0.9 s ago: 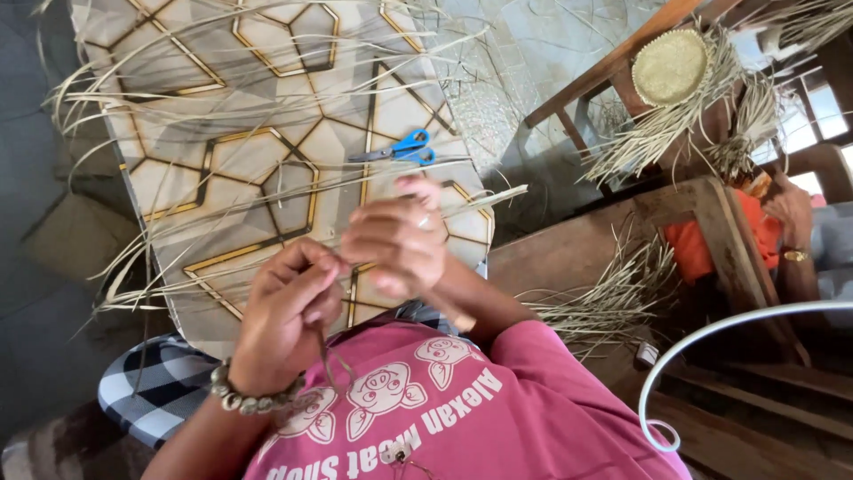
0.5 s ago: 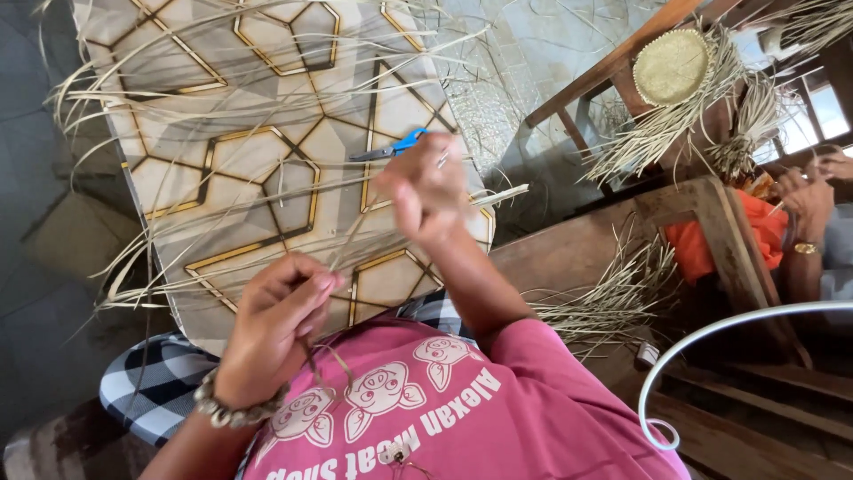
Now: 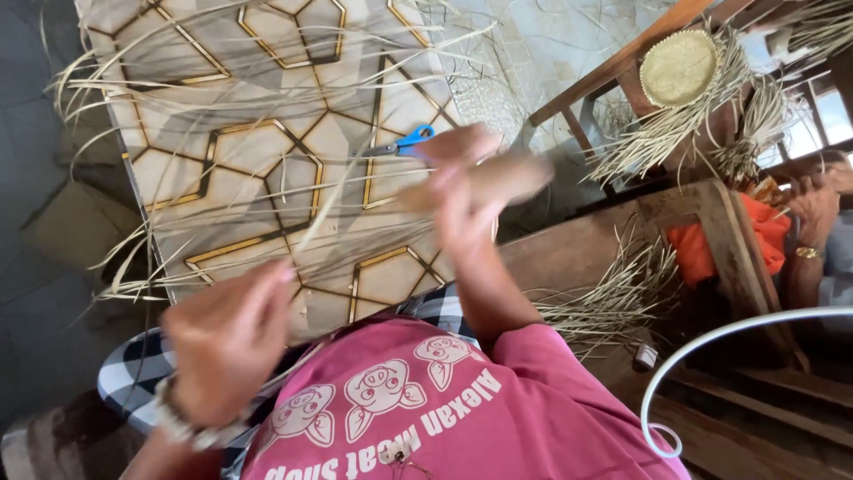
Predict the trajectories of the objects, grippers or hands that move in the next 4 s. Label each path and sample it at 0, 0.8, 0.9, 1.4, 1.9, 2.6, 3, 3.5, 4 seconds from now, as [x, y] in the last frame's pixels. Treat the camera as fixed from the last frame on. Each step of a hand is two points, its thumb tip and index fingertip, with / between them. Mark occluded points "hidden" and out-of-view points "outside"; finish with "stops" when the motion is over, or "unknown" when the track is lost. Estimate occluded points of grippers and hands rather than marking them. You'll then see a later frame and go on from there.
flat wooden scraper: [477, 184] [437, 104] [392, 160] [361, 126] [449, 40] [408, 295] [420, 205] [517, 94] hidden
long dried leaf strip: [304, 243] [234, 354] [91, 337] [180, 328] [331, 230] [323, 259] [348, 245] [333, 255] [119, 323]
left hand: [288, 285]/[283, 267] [126, 222]/[129, 214] [218, 196]/[204, 181] [324, 255]/[328, 258] [262, 348]/[273, 339] [318, 282]/[325, 270] [335, 271]/[349, 280] [236, 391]/[258, 373] [284, 259]/[284, 250]
right hand: [450, 181]/[431, 166] [414, 117]/[413, 131] [374, 148]/[374, 149] [349, 137]/[362, 120] [437, 46]/[437, 76] [357, 265]/[334, 244] [387, 193]/[392, 202] [507, 77]/[482, 85] [342, 234]/[327, 217]

